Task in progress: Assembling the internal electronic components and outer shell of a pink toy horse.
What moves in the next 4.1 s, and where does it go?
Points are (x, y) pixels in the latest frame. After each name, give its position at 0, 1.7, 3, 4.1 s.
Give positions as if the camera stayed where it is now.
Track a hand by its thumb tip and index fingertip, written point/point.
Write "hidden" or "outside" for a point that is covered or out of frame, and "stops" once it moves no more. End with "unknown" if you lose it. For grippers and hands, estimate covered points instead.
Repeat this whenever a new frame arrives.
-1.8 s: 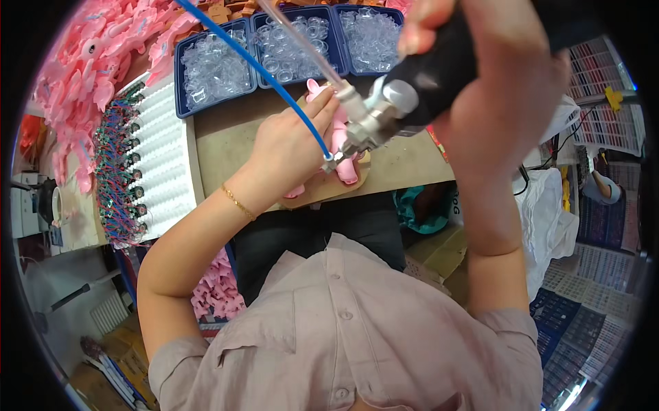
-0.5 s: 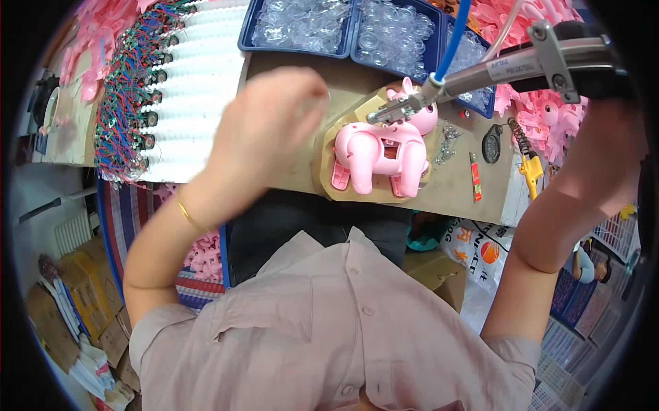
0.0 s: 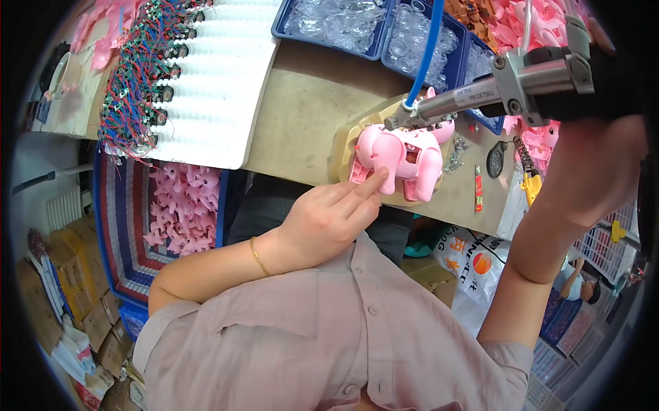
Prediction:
black and silver pneumatic screwdriver: (551, 82) hidden (478, 29) (478, 29)
assembled pink toy horse: (404, 152) (414, 150) (404, 136) (373, 137)
left hand: (364, 208)/(368, 200) (388, 151)/(389, 128) (379, 176)/(394, 150) (398, 186)/(385, 135)

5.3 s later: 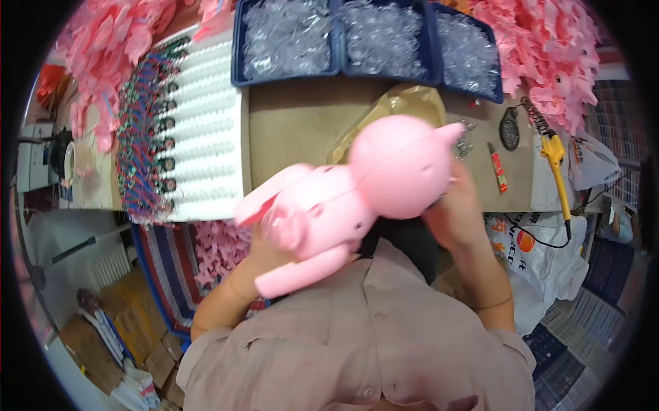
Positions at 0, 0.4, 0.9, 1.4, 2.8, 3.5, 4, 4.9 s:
assembled pink toy horse: (345, 200) (360, 232) (314, 211) hidden hidden hidden hidden hidden
pink horse half shell: hidden hidden hidden hidden (523, 145) (407, 144) (417, 141) (417, 141)
orange gearbox with battery compartment: hidden hidden hidden hidden (239, 89) (352, 157) (376, 165) (398, 239)
left hand: (345, 235)/(352, 194) (349, 241)/(332, 201) (292, 231)/(316, 213) (215, 262)/(207, 259) (225, 60)/(250, 53) (322, 132)/(326, 114) (359, 149)/(365, 156) (364, 254)/(389, 217)
right hand: (421, 183)/(402, 139) (499, 180)/(406, 186) (359, 248)/(352, 143) (483, 14)/(484, 20) (593, 115)/(584, 123) (403, 190)/(403, 136) (421, 177)/(420, 144) (421, 256)/(425, 213)

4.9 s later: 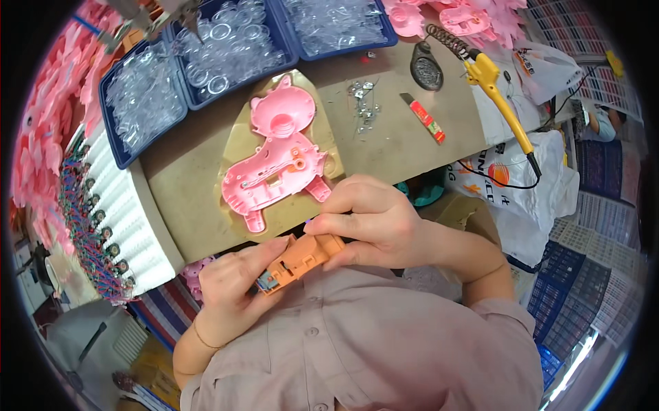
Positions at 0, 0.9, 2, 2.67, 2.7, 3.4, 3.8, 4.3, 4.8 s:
orange gearbox with battery compartment: (299, 261) (266, 183) (266, 168) (194, 150) (197, 152) (226, 155) (245, 205) (254, 204) (232, 187)
small metal battery contact: hidden hidden hidden (227, 239) (231, 241) (243, 210) (252, 188) (247, 178) hidden
left hand: (281, 280)/(282, 241) (240, 193)/(278, 176) (251, 197)/(226, 159) (175, 170)/(207, 131) (177, 171)/(210, 133) (206, 174)/(250, 145) (218, 224)/(263, 198) (228, 218)/(274, 195) (235, 208)/(263, 175)
right hand: (327, 273)/(311, 228) (346, 125)/(334, 112) (311, 117)/(265, 124) (266, 234)/(241, 226) (266, 238)/(242, 229) (257, 251)/(246, 242) (274, 186)/(255, 177) (275, 178)/(253, 169) (280, 182)/(259, 159)

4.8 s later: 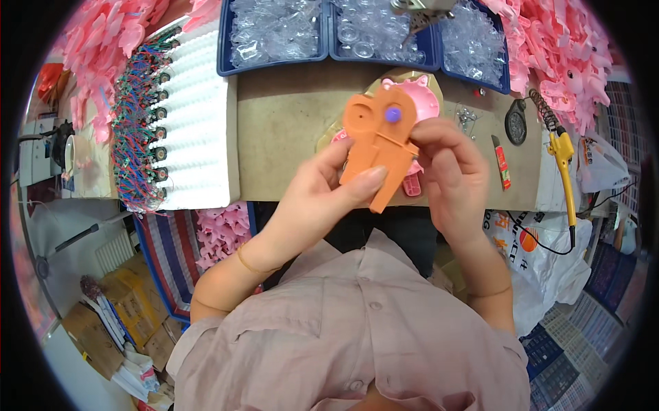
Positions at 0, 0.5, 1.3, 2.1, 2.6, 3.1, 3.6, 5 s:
orange gearbox with battery compartment: (379, 146) (416, 137) stops
multicolored wire harness with speaker and LEDs: hidden hidden hidden (153, 165) (264, 129) (349, 154) (320, 162) (349, 196)
left hand: (376, 165)/(392, 150) (407, 179)/(393, 129) (141, 161)/(130, 159) (143, 162)/(140, 152) (233, 140)/(241, 117) (342, 177)/(340, 154) (299, 148)/(311, 140) (333, 248)/(337, 240)
right hand: (434, 164)/(414, 136) (430, 137)/(438, 99) (470, 141)/(468, 111) (467, 150)/(457, 135) (357, 211)/(347, 201) (370, 161)/(371, 145) (371, 207)/(374, 184) (359, 183)/(353, 180)

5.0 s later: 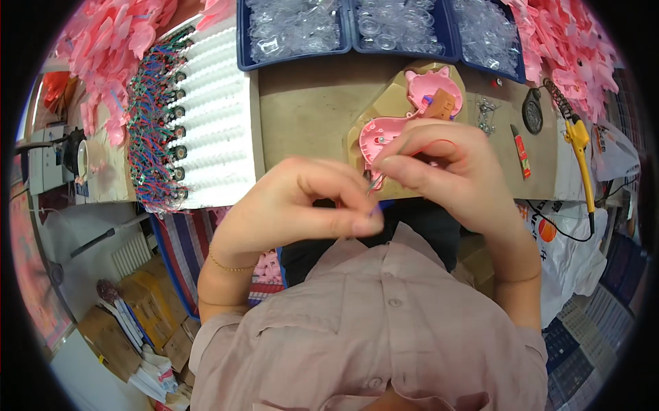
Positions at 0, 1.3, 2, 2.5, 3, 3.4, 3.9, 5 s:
multicolored wire harness with speaker and LEDs: (373, 185) (362, 154) (363, 148) (363, 147) (363, 147) (363, 146) (383, 130) (387, 129)
yellow soldering iron: (578, 139) (567, 190) (514, 230) (469, 232) (464, 235) (476, 240) (509, 218) (497, 216)
left hand: (359, 239)/(361, 231) (388, 173)/(394, 165) (400, 169)/(395, 168) (399, 165)/(393, 166) (400, 165)/(395, 166) (401, 165)/(395, 165) (396, 156)/(396, 150) (397, 158)/(399, 149)
right hand: (382, 171)/(376, 169) (578, 208)/(585, 186) (502, 278)/(547, 241) (466, 264)/(470, 221) (468, 267)/(459, 226) (472, 274)/(477, 228) (506, 279)/(539, 226) (486, 261)/(525, 226)

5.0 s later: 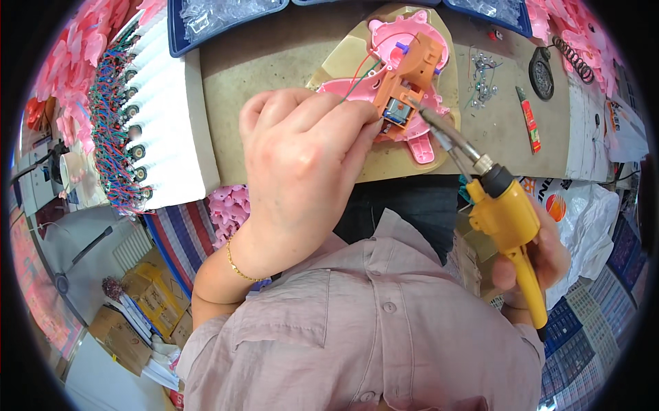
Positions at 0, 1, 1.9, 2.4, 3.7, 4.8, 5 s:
orange gearbox with battery compartment: (407, 87) (407, 87) (407, 87) (407, 87) (411, 77) (370, 88) (370, 88)
multicolored wire harness with speaker and LEDs: (348, 92) (337, 149) (339, 151) (338, 152) (300, 120) (359, 125) (361, 124)
yellow soldering iron: (505, 216) (521, 219) (481, 224) (489, 228) (562, 191) (527, 181) (519, 194)
left hand: (365, 131)/(365, 119) (372, 143)/(351, 130) (368, 146)/(350, 147) (367, 148)/(349, 150) (391, 158)/(415, 142) (391, 122)/(385, 120) (387, 125)/(381, 123)
right hand: (486, 264)/(541, 227) (511, 277)/(562, 230) (482, 267)/(504, 224) (470, 274)/(518, 242) (564, 228)/(585, 201) (535, 238)/(552, 179) (511, 255)/(553, 199)

